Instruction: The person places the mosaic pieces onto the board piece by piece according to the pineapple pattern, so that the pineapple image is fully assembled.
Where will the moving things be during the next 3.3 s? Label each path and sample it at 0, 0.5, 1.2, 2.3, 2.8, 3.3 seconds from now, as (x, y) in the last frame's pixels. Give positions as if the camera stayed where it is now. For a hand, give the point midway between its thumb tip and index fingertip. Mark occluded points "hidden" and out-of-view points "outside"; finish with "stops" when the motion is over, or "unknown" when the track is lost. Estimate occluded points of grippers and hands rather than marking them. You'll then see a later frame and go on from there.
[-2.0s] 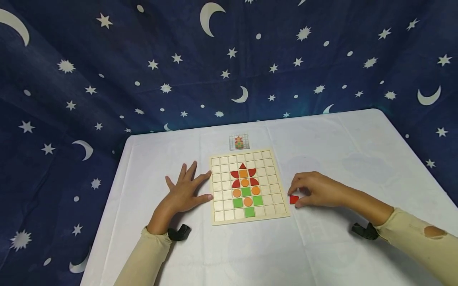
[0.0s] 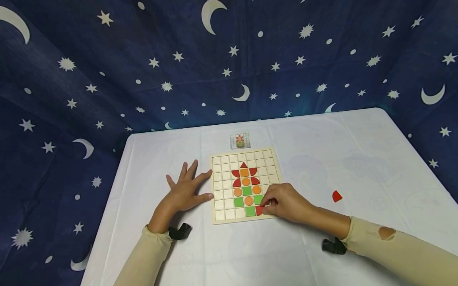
red quarter-circle mosaic piece: (337, 196) (337, 196) (337, 197) (264, 188) (239, 203) (237, 211)
right hand: (263, 211) (290, 195) (339, 199) (265, 189) (240, 203) (239, 216)

